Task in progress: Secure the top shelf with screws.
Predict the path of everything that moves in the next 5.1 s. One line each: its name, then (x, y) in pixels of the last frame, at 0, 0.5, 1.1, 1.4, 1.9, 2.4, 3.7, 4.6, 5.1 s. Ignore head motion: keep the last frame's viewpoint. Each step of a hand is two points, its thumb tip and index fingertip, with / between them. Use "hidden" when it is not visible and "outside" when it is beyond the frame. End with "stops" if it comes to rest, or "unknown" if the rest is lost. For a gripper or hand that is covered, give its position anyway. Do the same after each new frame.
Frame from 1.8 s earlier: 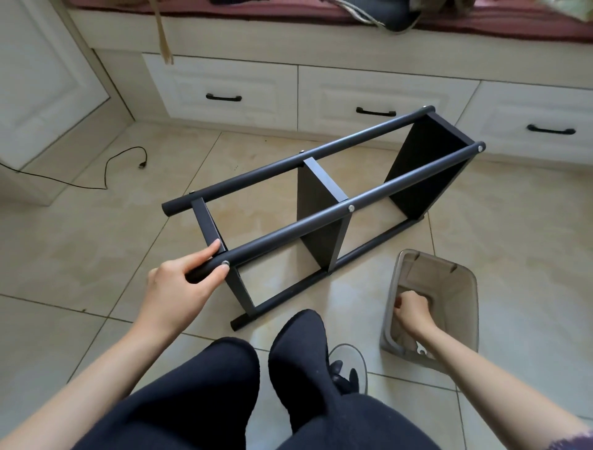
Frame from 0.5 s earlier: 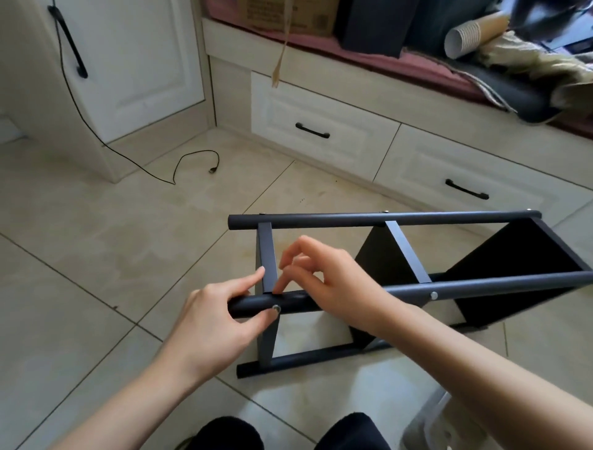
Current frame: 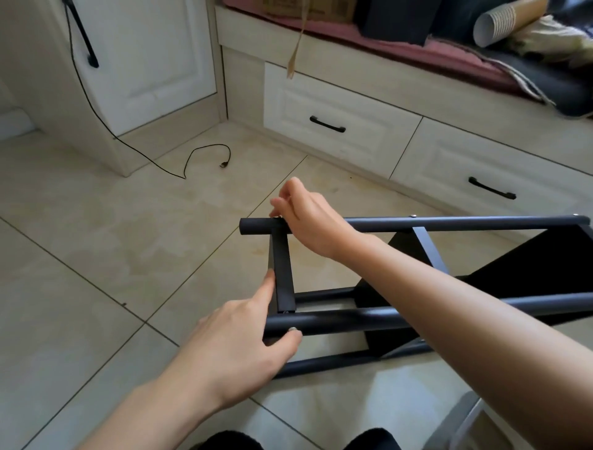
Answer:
black three-tier shelf rack: (408, 283) (401, 281) (413, 284) (422, 292) (418, 292) (418, 290) (413, 293) (410, 289) (410, 288)
left hand: (300, 321)/(277, 251) (302, 324)/(270, 259) (304, 342)/(275, 249) (302, 346)/(296, 257) (302, 332)/(299, 270) (300, 325)/(299, 277) (300, 325)/(297, 283) stops
right hand: (272, 196)/(284, 207) (277, 195)/(281, 203) (284, 194)/(286, 202) (290, 195)/(289, 203) (288, 195)/(289, 204) (288, 196)/(289, 204) (312, 308)/(305, 301) (287, 315)/(277, 317) (284, 315)/(273, 314)

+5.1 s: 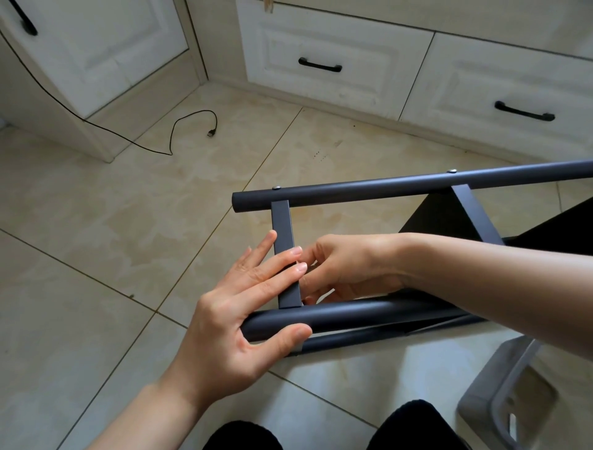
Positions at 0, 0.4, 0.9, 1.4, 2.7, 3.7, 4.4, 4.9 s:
right hand: (291, 296)/(278, 297) (294, 295)/(294, 302) (296, 297)/(291, 306) (298, 299)/(288, 309) (295, 300)/(287, 311) (282, 301)/(281, 315) (293, 297)/(293, 307) (296, 300)/(296, 308)

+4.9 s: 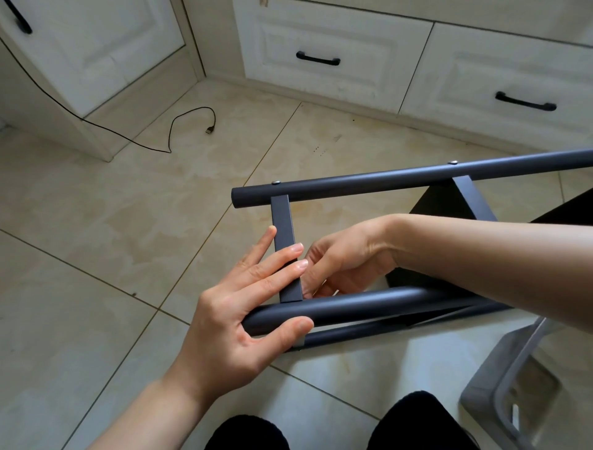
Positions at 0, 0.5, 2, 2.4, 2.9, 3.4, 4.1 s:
black three-tier shelf rack: (443, 244) (444, 244) (445, 242) (445, 243) (450, 247) (473, 257) (468, 237)
left hand: (311, 308)/(301, 257) (311, 307)/(301, 257) (310, 307)/(299, 259) (310, 307)/(299, 259) (309, 314)/(302, 257) (313, 348)/(260, 257) (309, 310)/(288, 268)
right hand: (298, 295)/(298, 302) (289, 294)/(291, 306) (299, 292)/(297, 300) (296, 292)/(295, 300) (312, 290)/(303, 301) (346, 315)/(346, 301) (351, 281)/(343, 266)

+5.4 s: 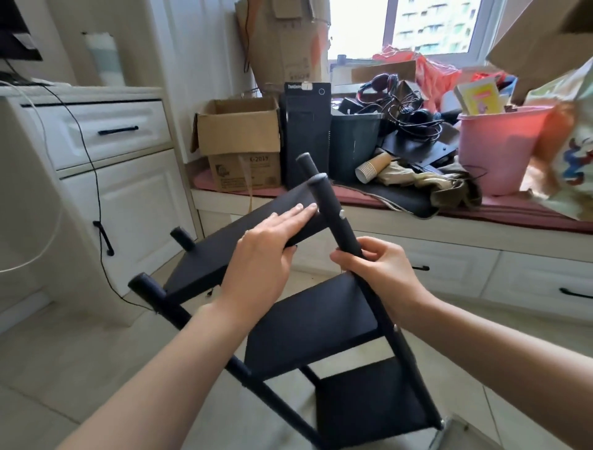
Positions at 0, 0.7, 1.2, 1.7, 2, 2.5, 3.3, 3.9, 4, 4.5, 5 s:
black three-tier shelf rack: (310, 325) (348, 368) (369, 402) (359, 403) (353, 407) (359, 369) (399, 341) (390, 369) (389, 371) (406, 373) (420, 347)
left hand: (291, 249)/(308, 199) (346, 274)/(399, 240) (373, 322)/(429, 287) (311, 357)/(317, 347) (242, 359)/(212, 345) (274, 345)/(277, 324) (411, 371)/(404, 352) (388, 414)/(389, 394) (388, 415)/(389, 397) (415, 376)/(412, 346) (451, 341)/(448, 318)
right hand: (330, 255)/(334, 251) (409, 307)/(403, 312) (446, 354)/(442, 347) (454, 359)/(450, 350) (462, 376)/(462, 365) (466, 322)/(458, 309) (470, 283)/(472, 267) (398, 364)/(391, 340) (394, 360)/(391, 340) (425, 293)/(416, 276) (488, 314)/(480, 304)

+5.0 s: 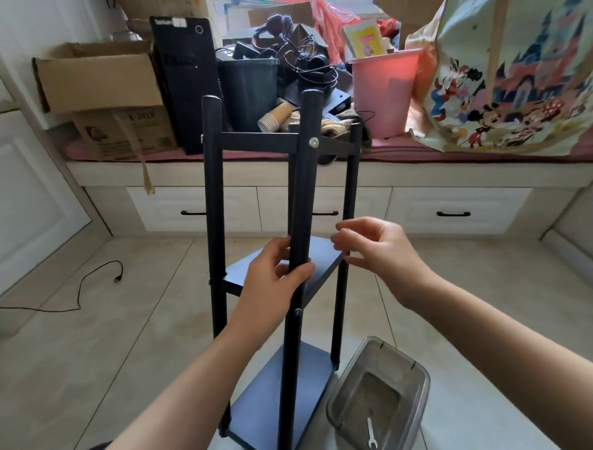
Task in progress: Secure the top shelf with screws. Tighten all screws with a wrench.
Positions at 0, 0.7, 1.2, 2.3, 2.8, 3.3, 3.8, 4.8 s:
black three-tier shelf rack: (285, 274) (295, 274) (296, 279) (305, 272) (301, 271) (284, 273) (264, 278) (255, 304)
translucent gray plastic bin: (378, 397) (381, 396) (377, 402) (388, 368) (382, 368) stops
small silver wrench: (372, 433) (372, 433) (372, 433) hidden hidden hidden (318, 267) (285, 230)
left hand: (311, 262)/(308, 242) (312, 255)/(309, 241) (316, 260)/(312, 244) (315, 263)/(310, 245) (313, 259)/(307, 241) (297, 255)/(292, 230) (274, 241)/(273, 228) (251, 262)/(247, 264)
right hand: (340, 232)/(335, 226) (323, 422)/(340, 420) (351, 420)/(357, 430) (390, 402)/(380, 394) (390, 403)/(381, 395) (382, 326)/(376, 325) (333, 261)/(330, 259) (292, 244)/(283, 236)

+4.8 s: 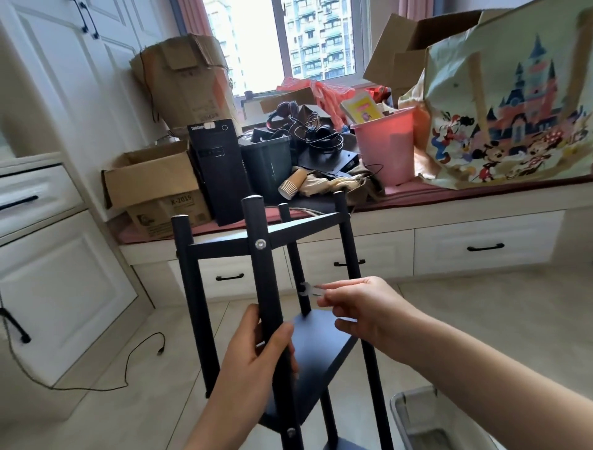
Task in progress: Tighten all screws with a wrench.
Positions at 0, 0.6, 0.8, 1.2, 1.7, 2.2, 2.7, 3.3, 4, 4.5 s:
black three-tier shelf rack: (296, 362) (295, 347) (294, 346) (296, 342) (305, 350) (301, 348) (302, 348) (295, 334) stops
small silver wrench: (315, 290) (302, 256) (297, 257) (288, 253) (295, 255) (294, 251) (286, 252) (284, 246) (281, 241) (282, 232)
left hand: (289, 321)/(285, 324) (282, 302)/(268, 275) (279, 299)/(268, 274) (288, 305)/(271, 269) (297, 316)/(271, 261) (290, 313)/(264, 255) (285, 305)/(268, 256) (279, 278)/(271, 253) (267, 276)/(250, 240) (275, 278)/(254, 239)
right hand: (323, 300)/(314, 294) (301, 268)/(295, 267) (304, 267)/(294, 275) (295, 264)/(285, 272) (295, 262)/(289, 275) (294, 259)/(289, 259) (286, 258)/(280, 264) (275, 246)/(271, 247) (285, 250)/(280, 258) (282, 238)/(278, 244)

